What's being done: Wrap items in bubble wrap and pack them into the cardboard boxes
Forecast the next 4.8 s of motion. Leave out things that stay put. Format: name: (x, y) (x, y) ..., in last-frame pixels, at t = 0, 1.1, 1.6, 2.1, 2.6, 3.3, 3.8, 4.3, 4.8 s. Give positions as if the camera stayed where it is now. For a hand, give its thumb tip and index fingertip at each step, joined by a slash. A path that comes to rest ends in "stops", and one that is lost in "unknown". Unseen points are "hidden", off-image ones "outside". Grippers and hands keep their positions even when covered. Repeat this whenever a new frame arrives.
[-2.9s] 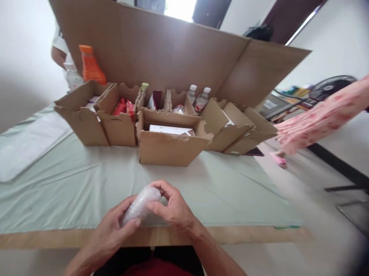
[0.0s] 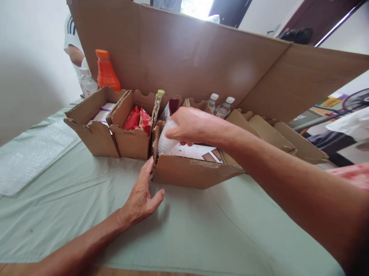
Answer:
bubble wrap roll: (167, 138) (160, 144) (162, 147) (164, 151) stops
cardboard box with white carton: (193, 163) (193, 163) (193, 163) (193, 163) (193, 166) (234, 183) (223, 176) (226, 178) (229, 174)
left hand: (161, 188)/(155, 158) (158, 188)/(154, 159) (158, 188)/(155, 160) (156, 186)/(154, 160) (173, 181)/(166, 161) (200, 225)/(189, 189) (217, 249)/(220, 216) (235, 267)/(244, 233) (239, 256)/(251, 225)
right hand: (172, 136)/(176, 141) (161, 146)/(169, 156) unknown

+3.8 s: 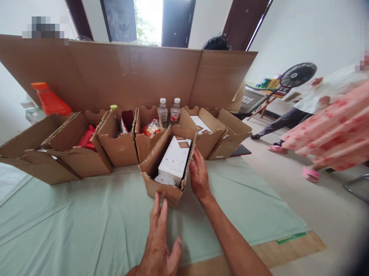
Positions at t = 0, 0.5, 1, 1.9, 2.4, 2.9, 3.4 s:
cardboard box with white carton: (170, 166) (174, 168) (181, 163) (177, 131) stops
cardboard box with cracker packet: (150, 132) (150, 132) (150, 132) (150, 132) (146, 135) (163, 176) (201, 201)
left hand: (174, 234)/(165, 203) (192, 246)/(187, 210) (197, 235)/(197, 202) (183, 224)/(185, 206) (178, 261)/(187, 255) (122, 234)/(128, 220) (158, 218)/(153, 187)
right hand: (192, 161)/(192, 149) (200, 162)/(190, 150) (206, 163)/(193, 153) (189, 166)/(185, 167) (153, 142)/(146, 131) (188, 203)/(184, 203) (223, 242)/(222, 228)

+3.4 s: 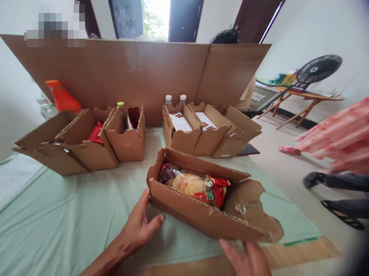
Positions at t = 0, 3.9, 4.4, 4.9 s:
cardboard box with cracker packet: (205, 198) (201, 151) stops
bubble wrap sheet: hidden (6, 177) outside outside
left hand: (162, 211)/(157, 182) outside outside outside

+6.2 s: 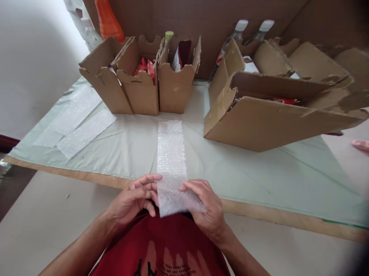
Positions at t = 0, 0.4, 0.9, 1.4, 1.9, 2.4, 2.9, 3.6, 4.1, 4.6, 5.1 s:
cardboard box with cracker packet: (277, 113) (277, 113) (277, 113) (277, 113) (277, 113) (277, 113) (277, 113) (277, 113) (277, 113) (280, 124) (274, 124)
bubble wrap sheet: (173, 170) (170, 153) (171, 152) (171, 150) (172, 147) (175, 152) (175, 160) (186, 176) (239, 175) (347, 81) (333, 110)
left hand: (154, 192)/(161, 179) (156, 175)/(155, 182) (155, 171)/(155, 175) (160, 177)/(168, 174) (162, 165)/(165, 159) (162, 158)/(165, 151) (165, 158)/(166, 152) (178, 181)/(185, 170) (210, 149)/(220, 125) (230, 123)/(250, 122) (230, 125)/(252, 122)
right hand: (185, 192)/(181, 179) (175, 167)/(177, 152) (182, 186)/(174, 177) (181, 174)/(172, 171) (180, 169)/(172, 167) (183, 169)/(177, 162) (184, 170)/(181, 161) (190, 189)/(191, 158) (259, 178)/(253, 169) (361, 73)/(359, 69) (335, 104)/(357, 105)

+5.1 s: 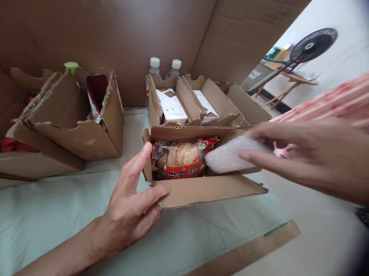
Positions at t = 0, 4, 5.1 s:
cardboard box with cracker packet: (199, 167) (129, 164) (134, 120)
bubble wrap sheet: (234, 155) (141, 101) (141, 101)
left hand: (151, 193)/(171, 192) (119, 208)/(115, 185) (133, 169)/(119, 152)
right hand: (233, 149)/(246, 150) (157, 185)/(153, 158) (152, 181)/(147, 176)

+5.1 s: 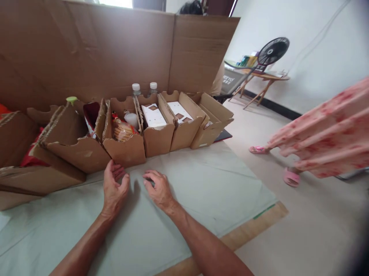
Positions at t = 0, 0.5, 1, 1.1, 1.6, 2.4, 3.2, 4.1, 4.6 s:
cardboard box with cracker packet: (124, 133) (124, 133) (119, 130) (122, 129) (115, 121) stops
cardboard box with dark red pouch: (81, 138) (81, 138) (81, 138) (81, 138) (81, 138) (53, 242) (129, 172) (135, 158) (135, 158)
left hand: (127, 172)/(114, 159) (136, 179)/(138, 169) (123, 174)/(120, 160) (126, 176)/(124, 161) (126, 195)/(129, 180) outside (100, 215)/(97, 197) (107, 219)/(99, 194) outside/(68, 257)
right hand: (145, 181)/(140, 177) (146, 180)/(140, 178) (134, 138)/(131, 127) (136, 131)/(134, 130) (90, 150)/(82, 128) outside (161, 191)/(166, 171) (166, 192)/(167, 176) unknown

